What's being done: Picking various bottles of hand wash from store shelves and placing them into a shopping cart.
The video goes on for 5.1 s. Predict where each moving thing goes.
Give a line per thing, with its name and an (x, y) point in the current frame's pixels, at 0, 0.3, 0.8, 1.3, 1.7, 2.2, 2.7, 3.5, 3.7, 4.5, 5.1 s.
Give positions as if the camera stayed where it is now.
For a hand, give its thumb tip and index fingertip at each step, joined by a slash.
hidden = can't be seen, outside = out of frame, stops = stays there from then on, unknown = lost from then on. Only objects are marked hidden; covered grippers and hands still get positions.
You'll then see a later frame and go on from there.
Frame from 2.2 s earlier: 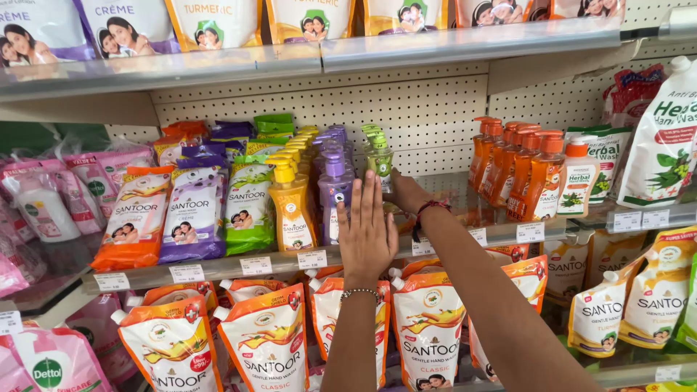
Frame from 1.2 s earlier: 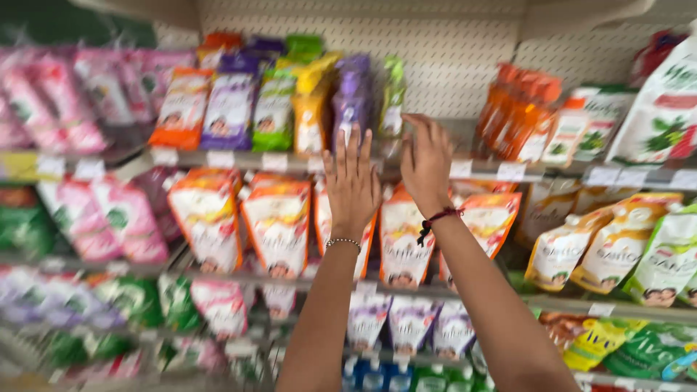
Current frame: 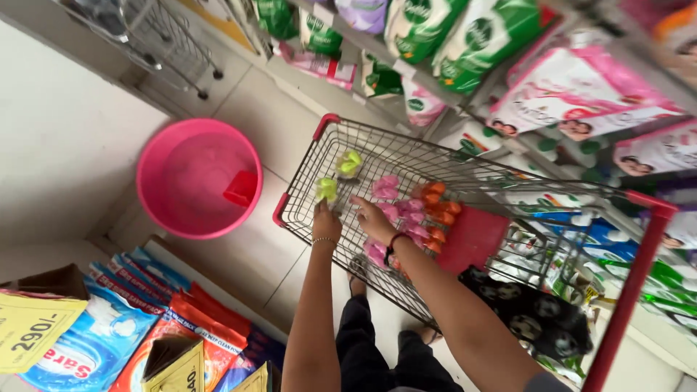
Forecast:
green hand wash bottle twin pack: (327, 192) (332, 195) (369, 220) (459, 282) (469, 285) (522, 245) (555, 356) (584, 384) (578, 384) (556, 328) (575, 333)
black patterned cloth: (530, 316) (530, 316) (530, 316) (530, 316) (508, 315) outside outside outside outside (669, 374) (657, 367)
left hand: (333, 214)/(324, 196) (338, 223)/(326, 196) (378, 238)/(358, 194) (473, 274)/(471, 261) (462, 273)/(470, 267) (503, 278)/(517, 264) (577, 347)/(568, 318) (606, 386)/(597, 348) (589, 367)/(622, 391) (583, 326)/(577, 294) (584, 340)/(595, 318)
right hand: (359, 219)/(349, 196) (342, 203)/(342, 194) (383, 220)/(380, 217) (563, 287)/(565, 272) (510, 310)/(529, 307) outside outside outside outside outside outside

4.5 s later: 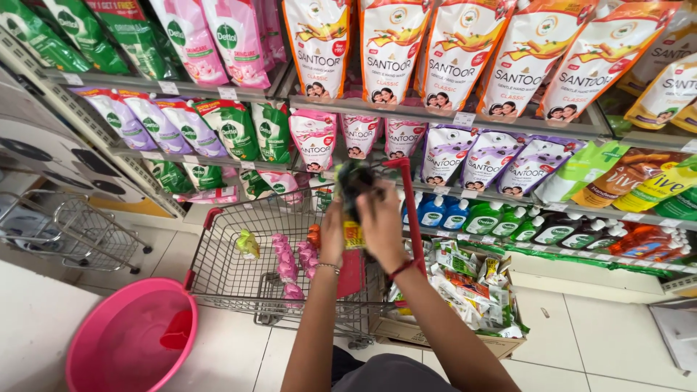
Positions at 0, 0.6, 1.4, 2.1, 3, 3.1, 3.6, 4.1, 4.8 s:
green hand wash bottle twin pack: (351, 223) (345, 211) (355, 219) (311, 213) (352, 197) (381, 163) (540, 22) outside outside
black patterned cloth: (358, 187) (357, 189) (371, 192) (354, 237) (382, 257) stops
left hand: (335, 200)/(348, 199) (328, 200)/(346, 197) (335, 195)/(356, 193) (292, 204)/(307, 201) (350, 176)/(343, 175) (369, 148)/(373, 146) (539, 41)/(508, 8) outside outside
right hand: (360, 198)/(361, 186) (366, 192)/(363, 176) (374, 188)/(376, 170) (365, 215)/(363, 209) (385, 214)/(379, 196) (399, 196)/(396, 161) (506, 77)/(571, 22) outside outside

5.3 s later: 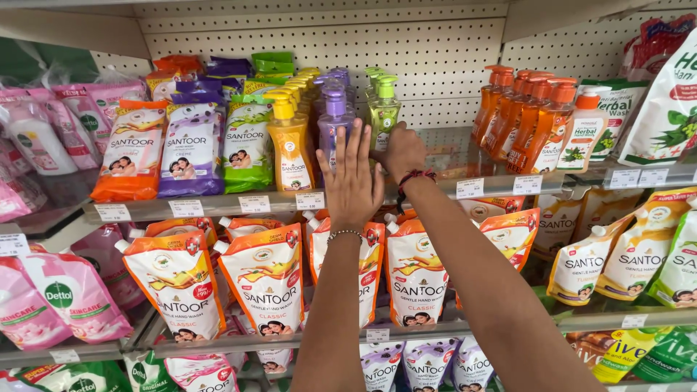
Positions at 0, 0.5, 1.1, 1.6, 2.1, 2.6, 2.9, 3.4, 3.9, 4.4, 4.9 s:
green hand wash bottle twin pack: (383, 118) (384, 117) (366, 158) hidden hidden hidden hidden hidden hidden hidden hidden
left hand: (376, 166)/(364, 128) (374, 164)/(366, 128) (319, 230)/(312, 191) outside outside outside outside outside outside outside outside
right hand: (366, 153)/(399, 137) (370, 152)/(399, 136) (358, 216)/(351, 205) outside outside outside outside outside outside outside outside

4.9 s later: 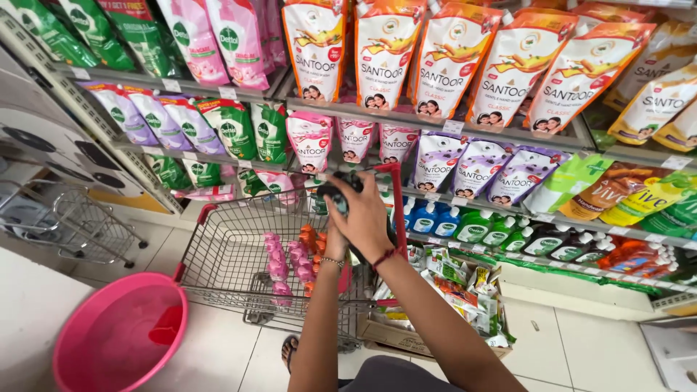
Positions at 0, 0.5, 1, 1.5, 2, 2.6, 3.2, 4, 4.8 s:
green hand wash bottle twin pack: (329, 221) (334, 197) (354, 224) (348, 260) (321, 247) (261, 200) (282, 230) (279, 230) (272, 223)
black patterned cloth: (342, 194) (349, 195) (378, 210) (362, 206) (342, 217) (243, 223) (265, 234) (268, 242) (268, 244)
left hand: (337, 205)/(350, 198) (339, 214)/(329, 194) (343, 211)/(338, 196) (342, 226)/(356, 219) (296, 218)/(324, 226) (223, 219)/(259, 209) (248, 230)/(268, 223) (256, 222)/(278, 217) (258, 214)/(271, 215)
right hand: (326, 202)/(330, 177) (334, 202)/(360, 166) (364, 200)/(367, 200) (368, 202)/(370, 188) (325, 195)/(330, 191) (229, 251)/(215, 228) (255, 220)/(255, 195) (247, 246)/(261, 213) (257, 245)/(262, 222)

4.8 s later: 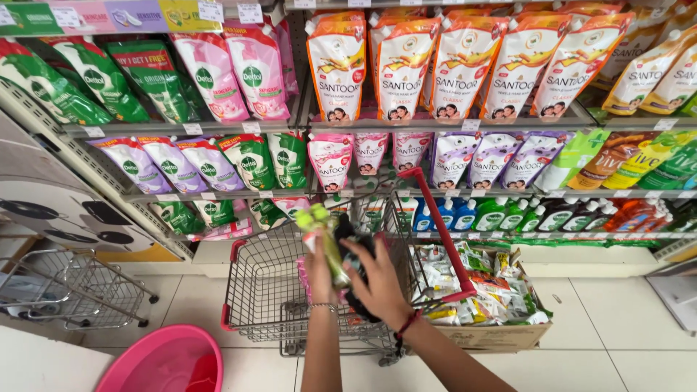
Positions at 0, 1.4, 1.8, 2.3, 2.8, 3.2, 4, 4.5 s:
green hand wash bottle twin pack: (325, 244) (348, 258) (364, 242) (455, 147) (558, 13) outside outside outside
black patterned cloth: (357, 259) (404, 264) (410, 265) stops
left hand: (323, 235)/(327, 236) (363, 257)/(349, 246) (379, 241)/(370, 234) (462, 149)/(455, 143) (547, 18)/(540, 0) outside outside (486, 16)/outside
right hand: (349, 261)/(348, 239) (423, 248)/(441, 258) (428, 256)/(442, 258) (447, 187)/(461, 147) (552, 50)/(568, 22) outside outside outside

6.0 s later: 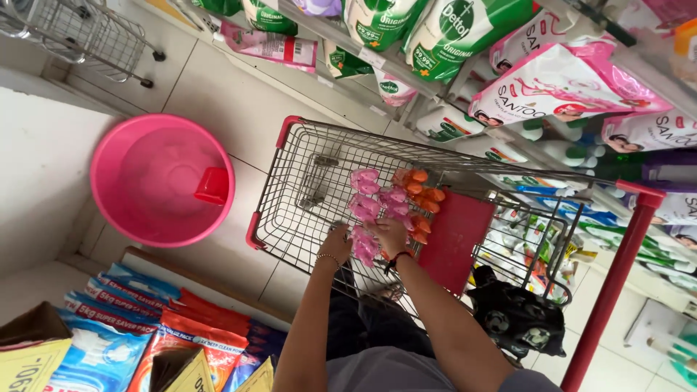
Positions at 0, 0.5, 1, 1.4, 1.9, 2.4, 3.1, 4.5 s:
black patterned cloth: (517, 318) (517, 318) (517, 318) (509, 314) outside outside outside outside
pink hand wash bottle twin pack: (366, 240) (367, 227) (438, 265) (473, 295) (534, 370) outside outside (564, 385)
left hand: (351, 239)/(347, 224) (371, 247)/(351, 208) (427, 250)/(442, 243) (469, 298)/(469, 273) (534, 368)/(549, 331) outside/(594, 355) outside outside/(542, 342)
right hand: (365, 223)/(370, 223) (378, 229)/(379, 231) (522, 279)/(552, 265) (507, 342)/(586, 304) outside outside outside outside

